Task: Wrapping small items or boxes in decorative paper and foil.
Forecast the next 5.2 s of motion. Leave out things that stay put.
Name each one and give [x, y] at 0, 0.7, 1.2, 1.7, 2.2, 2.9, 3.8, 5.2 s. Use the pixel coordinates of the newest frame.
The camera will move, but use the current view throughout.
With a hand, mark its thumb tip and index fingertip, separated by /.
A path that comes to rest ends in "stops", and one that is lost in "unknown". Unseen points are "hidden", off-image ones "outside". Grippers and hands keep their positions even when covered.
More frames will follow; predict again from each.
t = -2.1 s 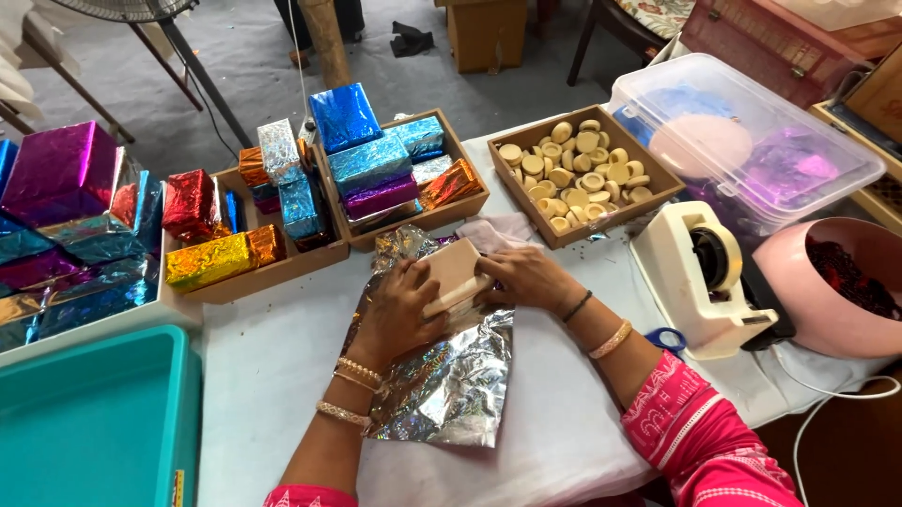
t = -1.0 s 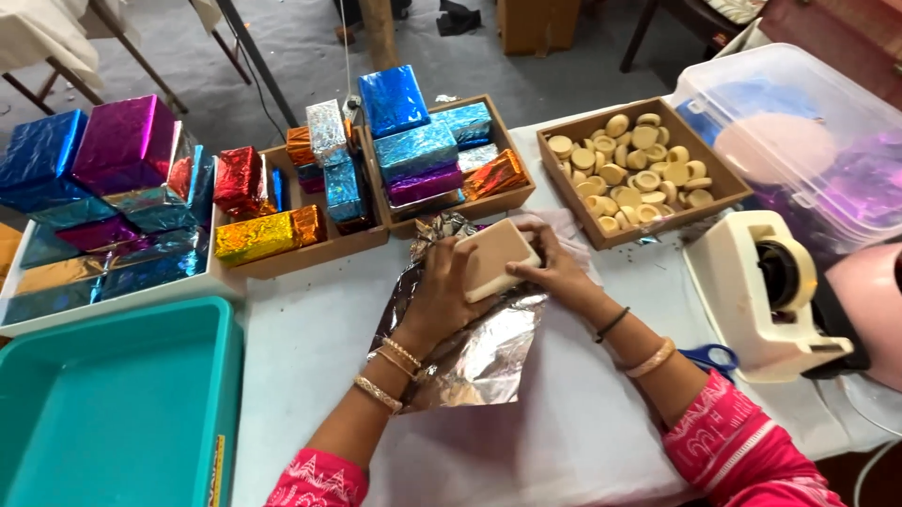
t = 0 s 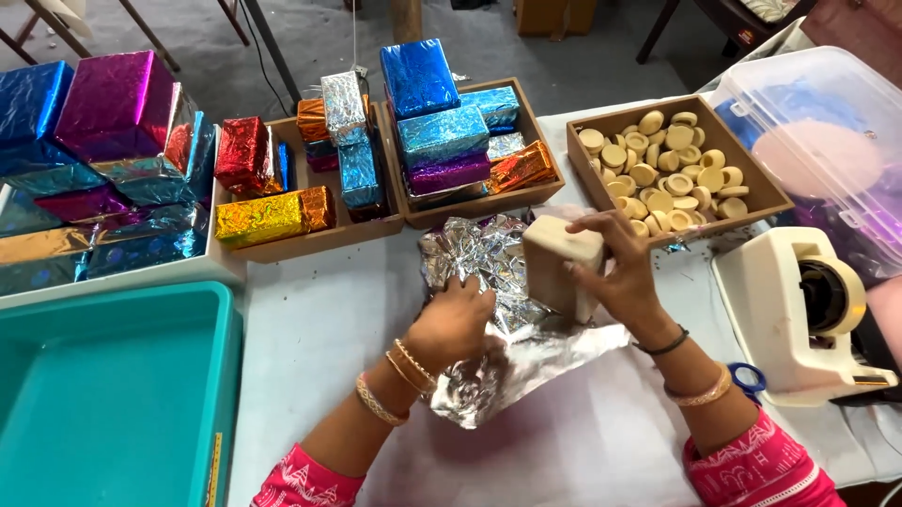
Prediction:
small tan rectangular box: [562, 265] [549, 259] [512, 285] [503, 299] [506, 310] [506, 315] stops
purple and silver foil sheet: [505, 318] [513, 322] [504, 318] [492, 335] [504, 343] [513, 345] [512, 355] [509, 360]
left hand: [498, 342]/[485, 306] [492, 368]/[481, 311] [494, 359]/[472, 322] [524, 419]/[518, 398] [528, 429]/[555, 359] [528, 435]/[533, 397] [452, 263]/[432, 219] [426, 253]/[433, 243]
right hand: [571, 266]/[574, 230] [570, 296]/[580, 214] [538, 311]/[523, 266] [533, 339]/[512, 299] [532, 352]/[504, 291] [532, 361]/[500, 294] [562, 276]/[557, 248] [520, 307]/[515, 272]

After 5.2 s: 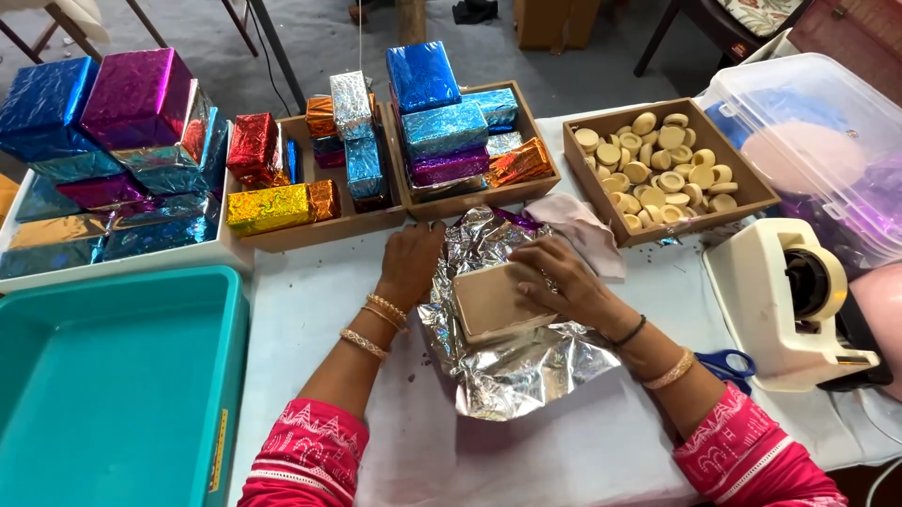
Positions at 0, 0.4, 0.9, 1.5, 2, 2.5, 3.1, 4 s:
purple and silver foil sheet: [507, 345] [509, 347] [508, 346] [506, 349] [504, 348] [485, 297] [501, 349] [471, 291]
left hand: [429, 244]/[435, 234] [445, 238]/[454, 221] [437, 242]/[447, 226] [439, 230]/[447, 218] [446, 217]/[446, 210] [442, 219]/[442, 209] [451, 218]/[444, 214] [427, 192]/[422, 193]

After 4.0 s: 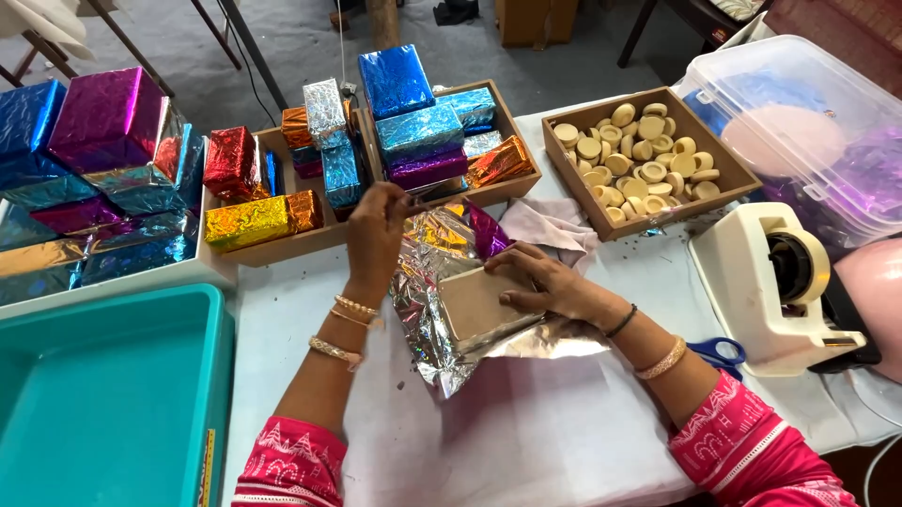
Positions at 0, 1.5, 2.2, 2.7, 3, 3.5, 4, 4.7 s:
small tan rectangular box: [488, 304] [495, 299] [492, 308] [492, 308] [499, 312] [500, 312] [499, 317] [509, 328]
purple and silver foil sheet: [458, 293] [489, 320] [492, 308] [498, 329] [500, 342] [497, 343] stops
left hand: [408, 196]/[404, 198] [491, 341]/[466, 277] [532, 392]/[538, 371] [511, 421]/[502, 406] [506, 356]/[500, 308] [490, 352]/[489, 296] [465, 355]/[454, 280] [462, 349]/[453, 292]
right hand: [502, 303]/[489, 271] [547, 277]/[544, 248] [543, 264]/[544, 247] [539, 280]/[532, 256] [549, 283]/[535, 255] [555, 282]/[535, 258] [528, 309]/[503, 268] [516, 328]/[491, 283]

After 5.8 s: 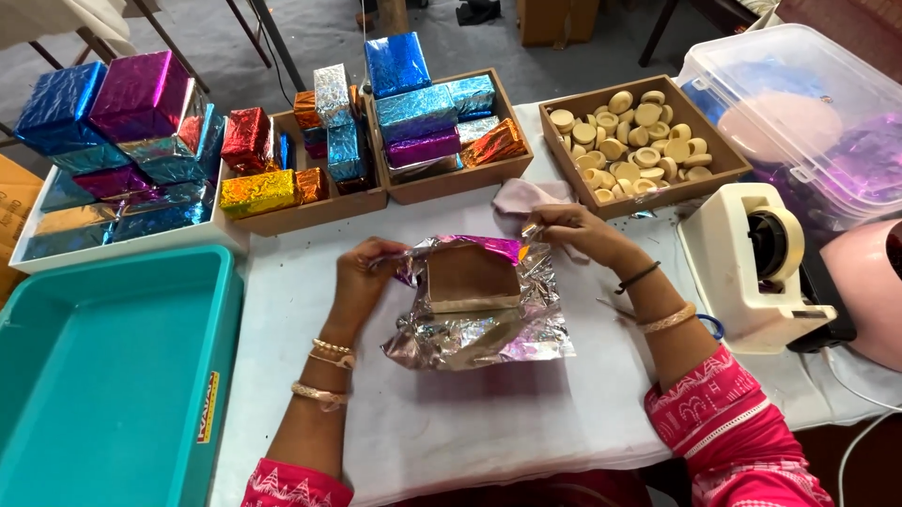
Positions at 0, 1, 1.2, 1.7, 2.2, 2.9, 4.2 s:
purple and silver foil sheet: [479, 315] [479, 304] [478, 297] [479, 299] [477, 302] [471, 312] [463, 296]
left hand: [403, 259]/[405, 247] [452, 316]/[460, 287] [451, 319]/[456, 297] [445, 319]/[458, 300] [443, 324]/[462, 305] [435, 311]/[441, 291] [443, 308]/[451, 289]
right hand: [541, 235]/[534, 238] [556, 274]/[534, 247] [539, 266]/[524, 236] [544, 240]/[535, 230] [487, 278]/[486, 262] [457, 300]/[470, 283] [497, 357]/[492, 338]

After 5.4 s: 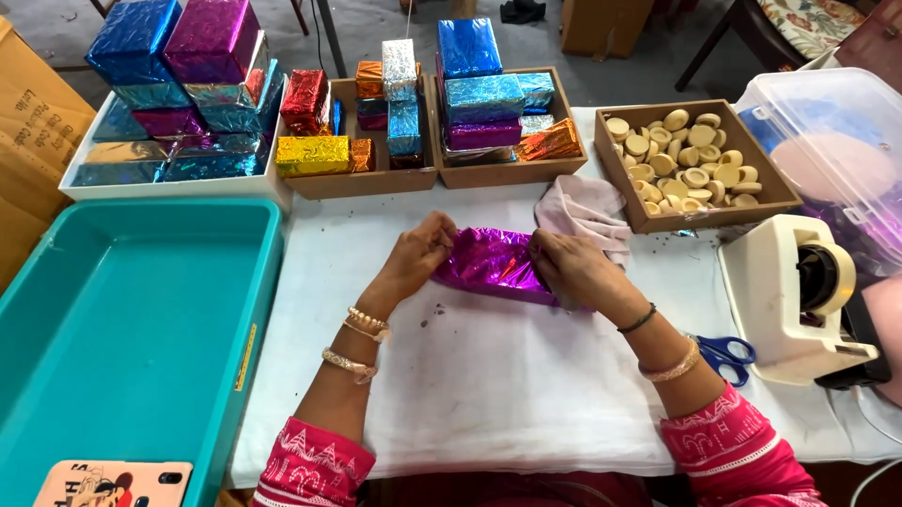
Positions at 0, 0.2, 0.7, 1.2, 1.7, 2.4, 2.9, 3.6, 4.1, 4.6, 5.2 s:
purple and silver foil sheet: [493, 265] [491, 263] [503, 261] [511, 262] stops
left hand: [449, 248]/[452, 235] [440, 235]/[439, 224] [506, 284]/[514, 270] [503, 277]/[510, 248] [517, 272]/[507, 247] [515, 271]/[513, 241] [514, 273]/[512, 240] [512, 272]/[514, 240] [515, 274]/[519, 246] [510, 272]/[513, 242] [509, 272]/[511, 242]
right hand: [533, 256]/[541, 250] [532, 256]/[540, 249] [534, 256]/[540, 247] [560, 281]/[558, 252] [573, 237]/[577, 229] [593, 224]/[595, 221] [580, 234]/[586, 221] [536, 267]/[531, 250] [567, 248]/[563, 239] [768, 319]/[769, 312] [843, 318]/[830, 321]

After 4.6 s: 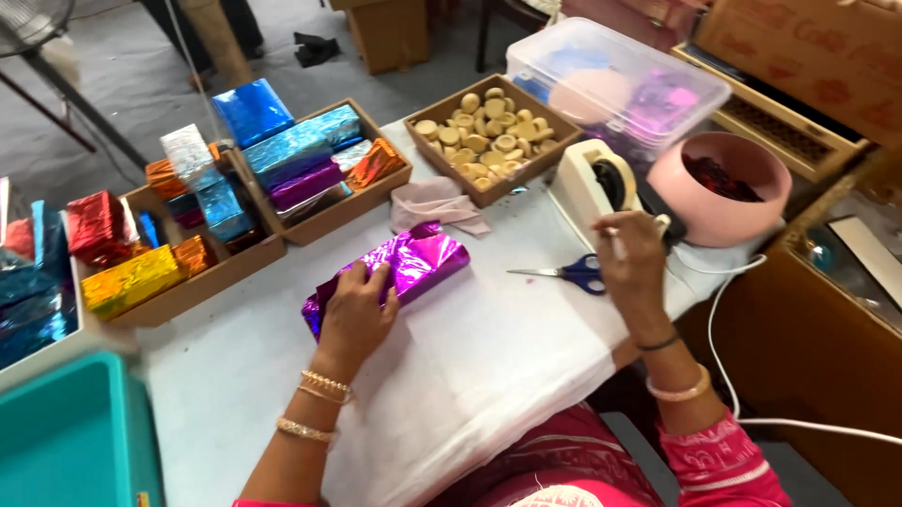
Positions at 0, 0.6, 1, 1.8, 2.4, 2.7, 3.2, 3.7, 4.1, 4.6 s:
piece of clear tape: hidden hidden [644, 217] [659, 228] [660, 236] [659, 243] [548, 255] [388, 248] stops
right hand: [599, 234]/[596, 228] [652, 207]/[648, 213] [655, 213]/[656, 214] [661, 230]/[683, 214] [662, 238]/[667, 239] [661, 241]/[662, 244] [548, 252]/[554, 245] [394, 255]/[399, 248] [393, 253]/[402, 247] [399, 256]/[390, 241]

